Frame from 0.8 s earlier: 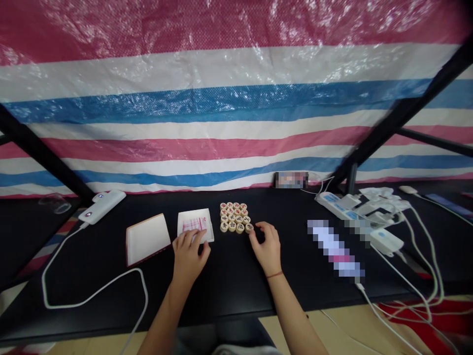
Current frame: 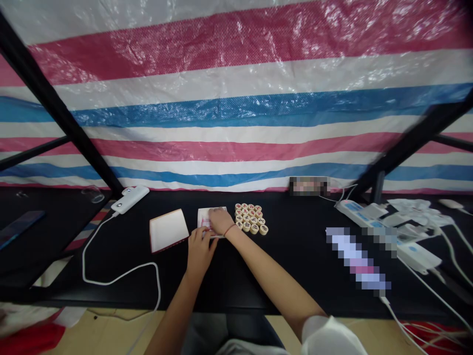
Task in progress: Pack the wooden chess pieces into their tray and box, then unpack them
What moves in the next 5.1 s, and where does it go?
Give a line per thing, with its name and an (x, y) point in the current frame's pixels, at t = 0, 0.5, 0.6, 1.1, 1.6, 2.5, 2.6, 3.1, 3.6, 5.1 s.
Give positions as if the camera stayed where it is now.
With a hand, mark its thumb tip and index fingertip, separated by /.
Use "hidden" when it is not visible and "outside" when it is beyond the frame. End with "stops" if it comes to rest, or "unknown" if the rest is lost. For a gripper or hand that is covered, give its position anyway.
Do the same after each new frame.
red-edged box lid: (169, 230) (167, 229) (168, 229) (177, 220) stops
white square box tray: (211, 222) (211, 222) (211, 222) (211, 222) (211, 222) (211, 222) (211, 222) (211, 222) (211, 222) (219, 243)
folded red-lined chessboard sheet: (209, 224) (252, 251) (252, 251) (252, 245) (257, 245) (257, 245) (257, 245) (257, 245) (257, 245) (225, 246)
left hand: (214, 238)/(214, 235) (193, 235)/(185, 226) (194, 235)/(186, 228) (206, 237)/(201, 227) (212, 239)/(209, 236) (217, 244)/(215, 253) (217, 244)/(215, 253) (218, 244)/(215, 253) (217, 245)/(215, 253) (206, 253)/(208, 252)
right hand: (211, 218)/(210, 216) (258, 243)/(254, 239) (261, 249)/(257, 242) (253, 251)/(251, 243) (223, 249)/(224, 253) (221, 246)/(224, 250) (221, 245)/(224, 250) (221, 246)/(224, 250) (221, 246)/(225, 251) (233, 252)/(228, 250)

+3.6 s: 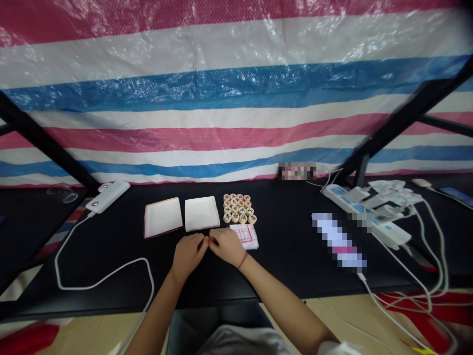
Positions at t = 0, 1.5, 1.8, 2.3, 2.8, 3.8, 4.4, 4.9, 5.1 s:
red-edged box lid: (163, 217) (163, 217) (163, 217) (163, 217) (164, 208) (161, 205) stops
white square box tray: (202, 213) (206, 237) stops
folded red-lined chessboard sheet: (245, 236) (211, 243) (200, 245) (199, 242) stops
small stack of wooden chess pieces: hidden (225, 199) (225, 199) (225, 199) (223, 196) (208, 217) (200, 228) (202, 228) (196, 228)
left hand: (205, 238)/(204, 247) (193, 248)/(195, 248) (187, 250)/(192, 242) (184, 247)/(188, 236) (174, 225)/(176, 218) (198, 227)/(201, 217) (194, 229)/(198, 216) (195, 233)/(197, 215) (195, 233)/(197, 215)
right hand: (209, 239)/(213, 244) (221, 246)/(215, 245) (203, 251)/(205, 247) (204, 249)/(203, 241) (220, 199)/(222, 194) (206, 220)/(203, 207) (203, 230)/(195, 223) (206, 230)/(198, 227) (200, 230)/(193, 228)

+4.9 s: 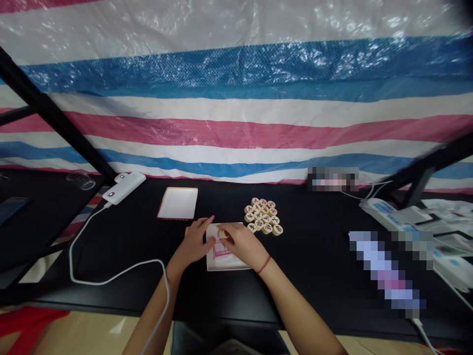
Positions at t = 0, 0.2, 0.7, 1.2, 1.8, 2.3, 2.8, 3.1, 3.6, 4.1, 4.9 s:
white square box tray: (226, 248) (226, 248) (226, 248) (226, 248) (226, 248) (226, 248) (237, 267) (238, 266) (235, 264) (237, 266) (230, 264)
small stack of wooden chess pieces: (222, 235) (215, 234) (213, 231) (210, 231) (211, 230) (213, 238) (218, 249) (221, 244) (220, 245) (219, 247) (216, 242)
small stack of wooden chess pieces: hidden hidden hidden hidden (252, 199) (249, 216) (233, 242) (239, 241) (236, 246) (232, 244) (225, 242)
left hand: (212, 238)/(215, 218) (213, 239)/(215, 218) (212, 234)/(216, 220) (211, 235)/(218, 223) (211, 236)/(217, 223) (213, 245)/(219, 231) (226, 249)/(231, 232) (227, 244)/(229, 241) (226, 246)/(227, 244) (225, 249)/(226, 239) (222, 247)/(226, 235)
right hand: (224, 237)/(217, 232) (218, 236)/(211, 234) (221, 234)/(210, 231) (253, 201)/(251, 196) (251, 203)/(251, 196) (246, 211)/(248, 203) (233, 247)/(234, 238) (237, 244)/(238, 238) (237, 250)/(232, 245) (233, 248)/(231, 237) (227, 248)/(222, 241)

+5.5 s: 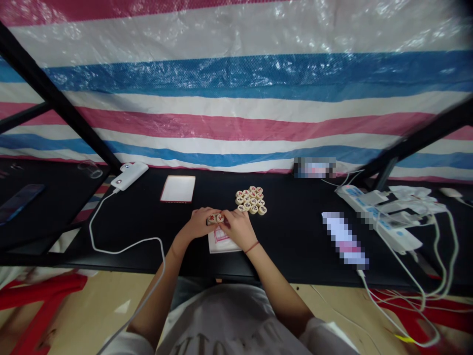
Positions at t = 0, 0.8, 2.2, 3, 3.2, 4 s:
small stack of wooden chess pieces: hidden (238, 191) (253, 238) (229, 221) (229, 220) (233, 217)
right hand: (221, 223)/(222, 219) (234, 192)/(236, 189) (248, 234)/(249, 229) (230, 221)/(227, 220) (233, 222)/(228, 217) (241, 212)/(238, 208)

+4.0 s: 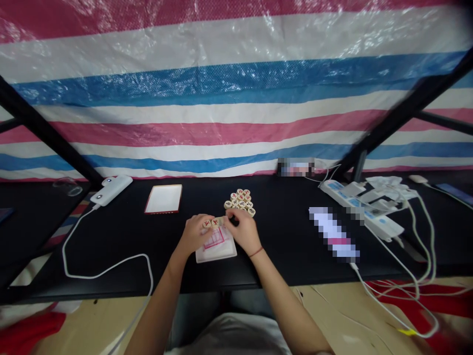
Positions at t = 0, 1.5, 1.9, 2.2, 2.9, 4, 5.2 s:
small stack of wooden chess pieces: hidden (219, 204) (215, 213) (221, 221) stops
small stack of wooden chess pieces: hidden hidden hidden hidden hidden (236, 192) (214, 225)
left hand: (211, 228)/(214, 220) (217, 211)/(218, 198) (217, 218)/(220, 211) (224, 224)/(224, 223) (221, 227)/(222, 217) (209, 230)/(210, 212) (202, 235)/(202, 236)
right hand: (228, 216)/(226, 212) (216, 205)/(215, 199) (240, 216)/(242, 215) (244, 226)/(247, 224) (230, 226)/(225, 220) (236, 197)/(235, 193) (209, 231)/(211, 225)

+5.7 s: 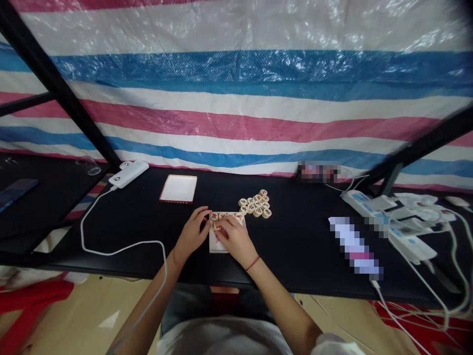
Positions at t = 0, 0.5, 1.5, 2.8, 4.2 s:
small stack of wooden chess pieces: (263, 193) (263, 193) (230, 211) (223, 223) (223, 219)
left hand: (207, 221)/(212, 212) (207, 216)/(212, 210) (224, 217)/(229, 206) (217, 231)/(227, 215) (223, 222)/(227, 210)
right hand: (219, 230)/(214, 228) (221, 225)/(218, 216) (224, 213)/(224, 211) (226, 230)/(222, 227) (254, 191)/(252, 189)

